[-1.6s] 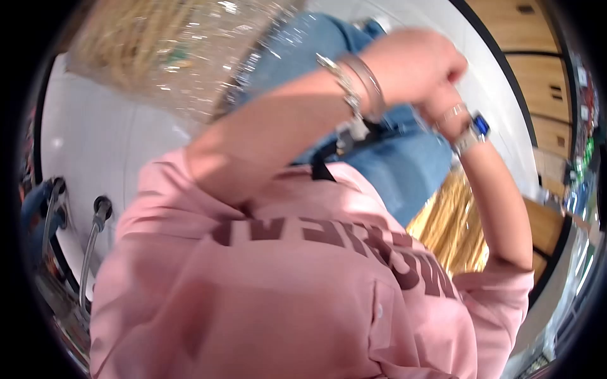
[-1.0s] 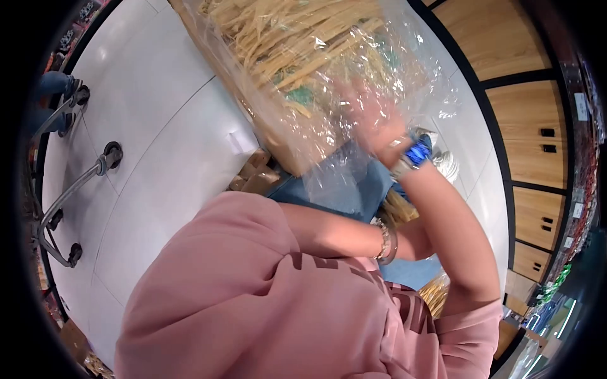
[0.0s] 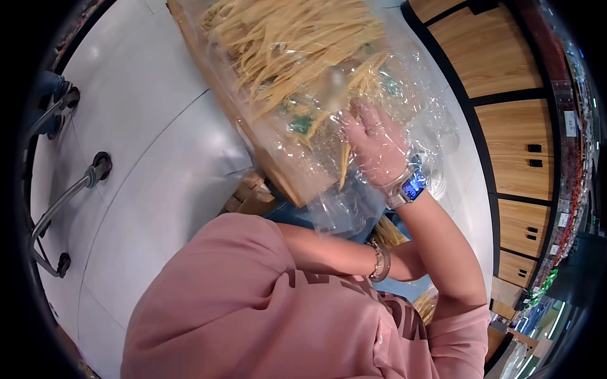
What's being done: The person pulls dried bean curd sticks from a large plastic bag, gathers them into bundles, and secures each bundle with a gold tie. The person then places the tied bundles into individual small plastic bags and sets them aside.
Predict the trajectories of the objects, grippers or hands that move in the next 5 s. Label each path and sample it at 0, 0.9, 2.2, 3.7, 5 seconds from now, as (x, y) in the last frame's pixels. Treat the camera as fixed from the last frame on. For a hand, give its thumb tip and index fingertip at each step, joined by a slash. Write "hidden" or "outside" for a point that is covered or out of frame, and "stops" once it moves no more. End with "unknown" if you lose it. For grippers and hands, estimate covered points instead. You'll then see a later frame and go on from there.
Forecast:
thick folded bean curd stick: hidden hidden hidden (330, 96) (347, 114)
right hand: (349, 137)/(340, 118) (340, 95)/(338, 73) (323, 83)/(322, 59) (353, 103)/(350, 85) (352, 119)/(362, 105)

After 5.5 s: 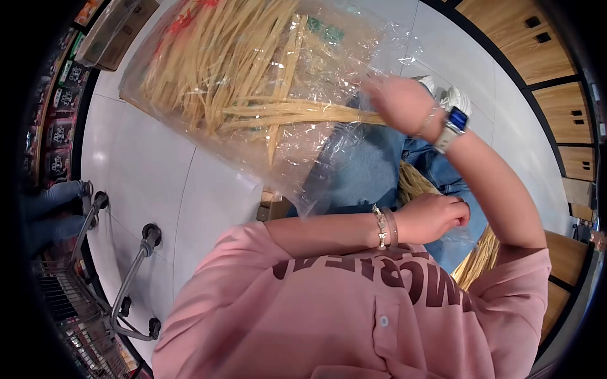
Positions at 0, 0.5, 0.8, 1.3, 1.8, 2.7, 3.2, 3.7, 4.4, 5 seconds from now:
small clear bag of bean curd sticks: (415, 183) (424, 182) (426, 182) (425, 183) (418, 185) (409, 193) (409, 192) (409, 193) (410, 190) (426, 175)
thick folded bean curd stick: (308, 113) (309, 110) (309, 105) (291, 111) (274, 112) (252, 120) (251, 120) (252, 121) (273, 120) (273, 120)
left hand: (456, 225)/(461, 220) (456, 226)/(458, 224) (457, 227)/(459, 225) (457, 229)/(460, 225) (454, 233)/(457, 230) (457, 237)/(461, 230) (456, 235)/(462, 230) (454, 234)/(460, 231) (451, 240)/(455, 236) (460, 216)/(471, 219)
right hand: (372, 100)/(359, 84) (389, 122)/(392, 111) (375, 105)/(380, 95) (373, 110)/(369, 103) (346, 109)/(341, 94) (281, 120)/(280, 112) (280, 116)/(285, 111) (281, 114)/(288, 102) (304, 100)/(291, 82) (514, 164)/(511, 159)

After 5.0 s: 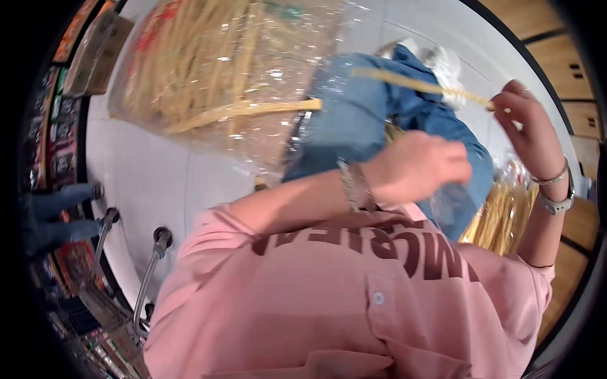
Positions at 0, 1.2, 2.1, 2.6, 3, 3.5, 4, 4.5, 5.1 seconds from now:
small clear bag of bean curd sticks: (396, 135) (450, 145) (443, 147) (441, 144) (440, 151) (427, 162) (418, 174) (418, 173) (436, 175)
thin folded bean curd stick: (427, 87) (516, 123) (516, 123) (494, 116) (488, 117) (501, 217) (473, 207) (480, 207) (524, 194)
left hand: (443, 176)/(456, 179) (475, 106)/(481, 106) (475, 105)/(477, 102) (473, 104)/(475, 100) (478, 119)/(480, 116) (480, 213)/(480, 207) (468, 247)/(464, 241) (468, 246)/(461, 241) (478, 182)/(476, 161)
right hand: (500, 110)/(496, 105) (514, 119)/(519, 125) (498, 118)/(508, 123) (503, 114)/(504, 115) (476, 118)/(476, 117) (485, 200)/(485, 184) (476, 216)/(481, 207) (486, 213)/(486, 209) (577, 227)/(579, 215)

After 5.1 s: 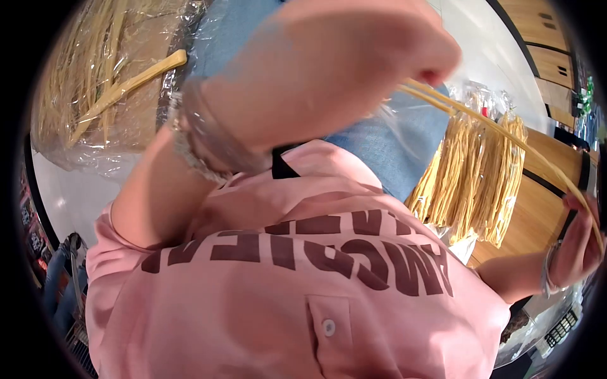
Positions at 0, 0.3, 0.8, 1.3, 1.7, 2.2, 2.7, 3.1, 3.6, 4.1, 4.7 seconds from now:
small clear bag of bean curd sticks: (351, 112) (366, 111) (349, 105) (342, 93) (336, 87) (339, 90) (337, 88) (344, 88) (351, 86) (368, 83) (361, 83)
thin folded bean curd stick: (507, 135) (511, 140) (492, 97) (475, 81) (448, 84) (458, 79) (456, 76) (505, 84) (552, 217) (439, 206) (544, 160)
left hand: (431, 119)/(423, 78) (426, 64)/(425, 60) (438, 46)/(435, 43) (419, 25)/(427, 23) (410, 16)/(418, 14) (399, 27)/(419, 16) (394, 23)/(415, 12) (399, 27)/(412, 15) (422, 21)/(423, 17) (433, 21)/(436, 20) (438, 21)/(438, 18)
right hand: (589, 200)/(590, 182) (563, 178)/(568, 155) (560, 101)/(557, 101) (485, 87)/(482, 80) (451, 86)/(456, 85) (460, 79)/(463, 78) (449, 78)/(455, 85) (556, 94)/(554, 93) (597, 163)/(598, 145) (452, 184)/(450, 174) (543, 130)/(511, 119)

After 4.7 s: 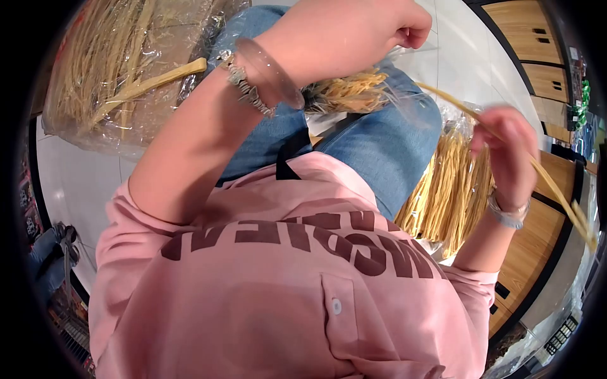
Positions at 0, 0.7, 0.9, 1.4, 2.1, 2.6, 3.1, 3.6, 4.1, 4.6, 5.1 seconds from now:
small clear bag of bean curd sticks: (351, 92) (343, 93) (342, 93) (345, 93) (343, 98) (343, 95) (342, 98) (367, 83) (362, 82) (390, 110) (421, 90)
thin folded bean curd stick: (517, 150) (487, 64) (475, 61) (398, 76) hidden hidden hidden hidden hidden hidden hidden
left hand: (413, 39)/(413, 36) (408, 37)/(411, 37) (408, 37)/(409, 36) (410, 36)/(406, 35) (407, 41)/(405, 43) (407, 43)/(406, 43) (406, 45)/(402, 43) (390, 33)/(393, 27) (333, 122)/(331, 41) (394, 120)/(403, 84) (430, 40)/(412, 48)
right hand: (513, 123)/(483, 118) (502, 60)/(485, 45) (474, 68)/(462, 51) (429, 71)/(428, 64) (389, 75)/(392, 75) (384, 73)/(385, 70) (374, 74)/(368, 66) (482, 83)/(477, 61) (389, 87)/(391, 71) (396, 93)/(400, 84) (457, 40)/(416, 2)

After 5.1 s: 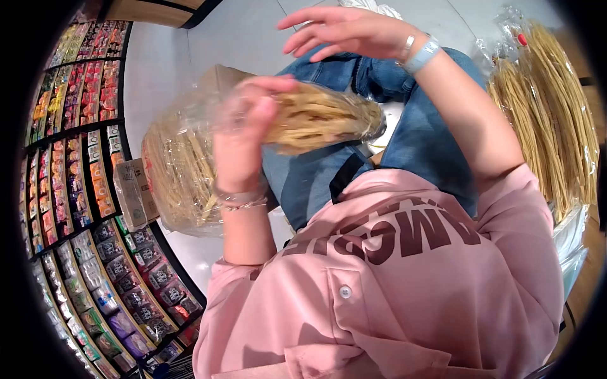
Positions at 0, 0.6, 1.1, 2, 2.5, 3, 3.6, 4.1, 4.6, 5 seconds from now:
small clear bag of bean curd sticks: (313, 118) (258, 111) (275, 47) (282, 62) (295, 85) (301, 86) (240, 110) (295, 133) (275, 65) (297, 149)
left hand: (262, 97)/(278, 101) (85, 52)/(110, 24) (109, 32)/(120, 22) (131, 113)/(151, 90) (167, 132)/(181, 113) (185, 137)/(199, 121) (123, 153)/(135, 140) (150, 69)/(212, 76) (241, 22)/(262, 23) (197, 107)/(279, 114)
right hand: (311, 32)/(280, 32) (133, 24)/(124, 63) outside/(262, 34) (417, 13)/(386, 28) (456, 22)/(393, 1) (428, 7)/outside (459, 2)/outside (277, 110)/(244, 104) (259, 104)/(288, 35) (307, 129)/(233, 84)

